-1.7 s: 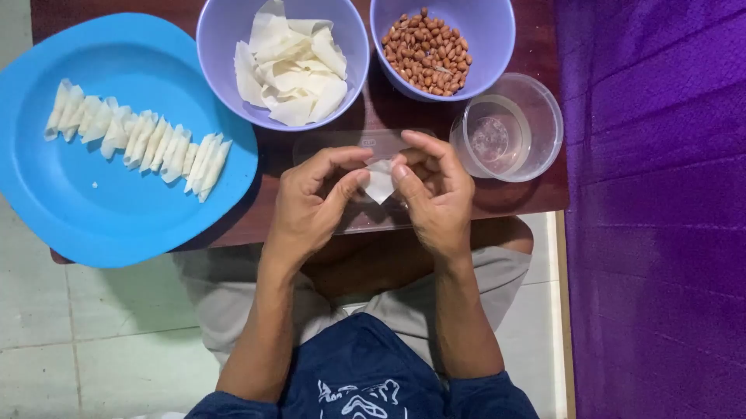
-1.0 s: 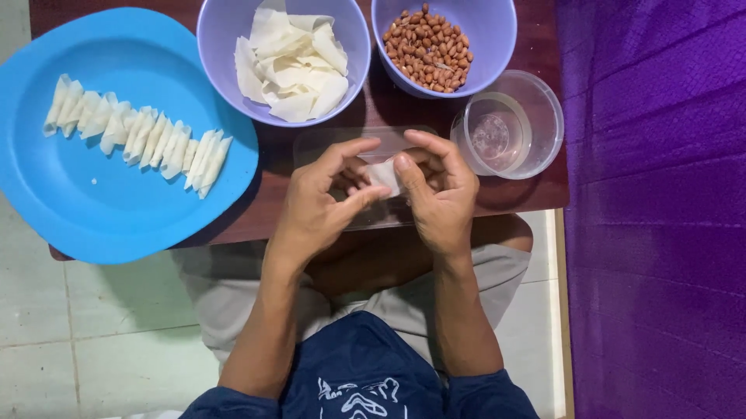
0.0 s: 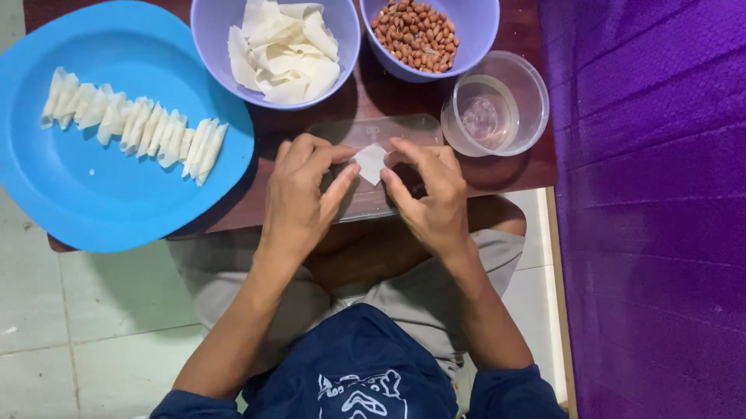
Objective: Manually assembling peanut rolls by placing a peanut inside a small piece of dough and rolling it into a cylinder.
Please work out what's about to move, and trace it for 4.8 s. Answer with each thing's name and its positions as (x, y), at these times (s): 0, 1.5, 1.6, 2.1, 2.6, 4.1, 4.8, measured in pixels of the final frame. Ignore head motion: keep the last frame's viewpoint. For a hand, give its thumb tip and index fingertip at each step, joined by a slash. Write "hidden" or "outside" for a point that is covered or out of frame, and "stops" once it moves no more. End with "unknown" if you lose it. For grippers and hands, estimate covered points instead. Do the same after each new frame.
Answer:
small white dough wrapper: (371, 163) (366, 156) (366, 159) (360, 148) stops
left hand: (359, 168)/(355, 156) (366, 161)/(359, 151) (360, 159)/(357, 151) (372, 67)/(386, 52) (379, 42)/(389, 49) (389, 45)/(403, 45) (391, 54)/(400, 59)
right hand: (383, 172)/(389, 138) (384, 155)/(389, 124) (386, 157)/(391, 127) (425, 98)/(414, 88) (396, 50)/(384, 7) (432, 17)/(418, 1) (438, 26)/outside

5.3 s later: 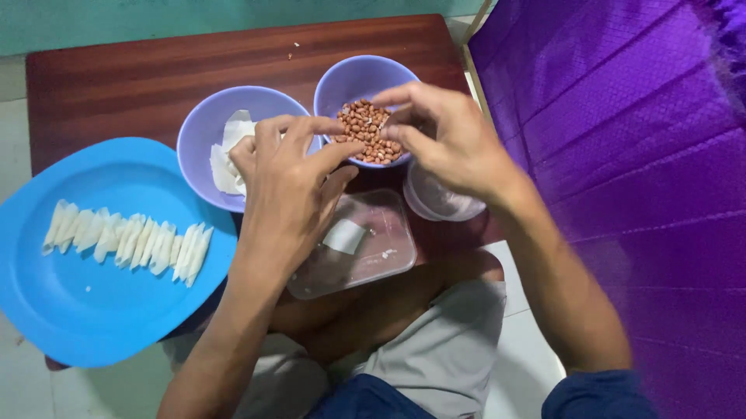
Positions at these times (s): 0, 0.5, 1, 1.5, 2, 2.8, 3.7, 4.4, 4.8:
brown peanut: hidden (353, 247) (330, 252) (347, 256) hidden hidden hidden hidden hidden
left hand: (351, 176)/(364, 149) (355, 260)/(355, 248) (330, 254)/(331, 249) (345, 261)/(348, 258) (340, 261)/(339, 259) (339, 259)/(337, 260) (341, 258)/(340, 261) (336, 259)/(341, 257) (344, 261)/(340, 263)
right hand: (397, 136)/(378, 103) (358, 244)/(361, 209) (357, 247)/(351, 241) (348, 259)/(348, 250) (348, 251)/(339, 236) (348, 256)/(338, 234) (353, 257)/(347, 254) (350, 254)/(336, 233) (351, 256)/(339, 233)

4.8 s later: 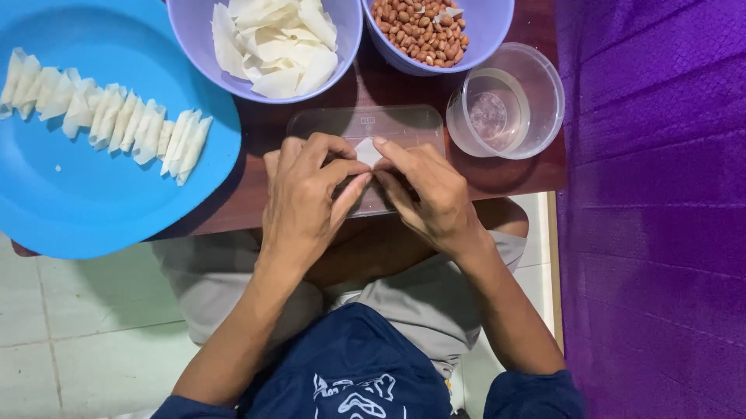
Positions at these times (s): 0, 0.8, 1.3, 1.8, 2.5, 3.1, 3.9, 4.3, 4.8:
small white dough wrapper: (367, 154) (366, 157) (369, 154) (371, 156) (367, 156) (366, 171) (363, 173) (369, 174) (364, 179)
left hand: (371, 175)/(366, 176) (370, 177)/(365, 178) (374, 176)/(371, 177) (374, 178)/(368, 177) (372, 178)/(368, 173) (372, 184)/(367, 172) (365, 187)/(362, 176) (369, 187)/(365, 172) (362, 196)/(361, 184)

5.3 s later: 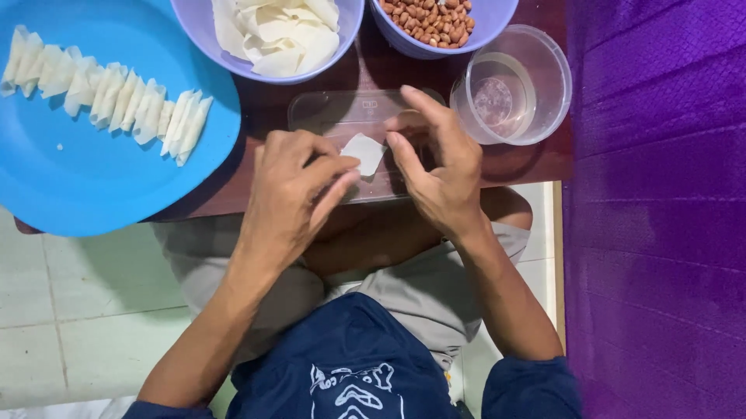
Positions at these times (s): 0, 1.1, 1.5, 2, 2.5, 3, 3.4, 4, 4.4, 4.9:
small white dough wrapper: (361, 155) (373, 149) (368, 146) (371, 149) stops
left hand: (355, 174)/(355, 170) (370, 172)/(369, 162) (369, 166)/(365, 161) (367, 176)/(370, 162) (374, 173)/(368, 166) (375, 176)/(376, 161) (375, 172)/(371, 167) (376, 172)/(374, 164) stops
right hand: (394, 134)/(403, 85) (385, 176)/(387, 146) (382, 180)/(382, 135) (381, 173)/(394, 128) (386, 169)/(400, 125) (387, 173)/(395, 126) (386, 179)/(392, 148) (384, 173)/(394, 131) (386, 170)/(392, 133) (384, 173)/(389, 137)

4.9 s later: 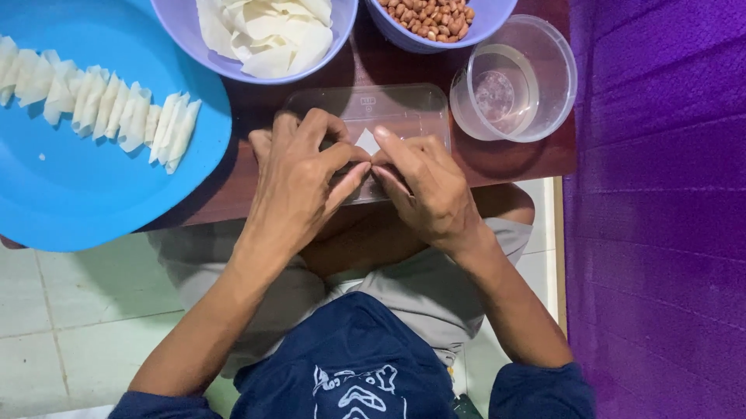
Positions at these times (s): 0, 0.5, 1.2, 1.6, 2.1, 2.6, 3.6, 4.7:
small white dough wrapper: (366, 144) (369, 143) (369, 141) (369, 146) (362, 152) (370, 177) (282, 220) outside
left hand: (365, 166)/(364, 157) (364, 163)/(360, 155) (362, 157)/(358, 149) (360, 158)/(356, 149) (366, 165)/(362, 145) (364, 205)/(358, 191) (292, 233)/(288, 219) outside
right hand: (376, 169)/(379, 131) (379, 165)/(377, 123) (374, 160)/(376, 111) (376, 155)/(376, 112) (377, 153)/(377, 107) (383, 188)/(432, 113) (306, 221)/(336, 142) (10, 195)/outside

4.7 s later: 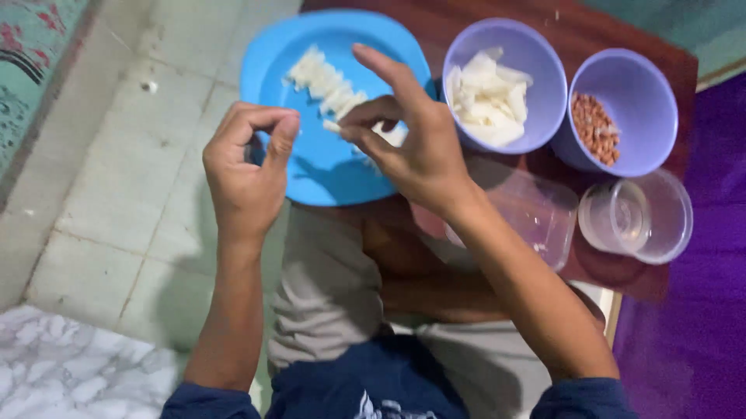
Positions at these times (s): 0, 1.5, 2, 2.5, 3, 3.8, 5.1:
small white dough wrapper: hidden hidden hidden hidden hidden (520, 116) (526, 221)
left hand: (300, 123)/(294, 121) (284, 74)/(276, 73) (434, 168)/(446, 155) (508, 223)/(511, 216) (519, 163)/(533, 156) (518, 114)/(517, 107) (526, 212)/(532, 197)
right hand: (344, 140)/(362, 49) (310, 69)/(267, 0) (515, 167)/(573, 124) (550, 219)/(529, 219) (558, 214)/(561, 197) (553, 198)/(588, 164) (528, 237)/(568, 215)

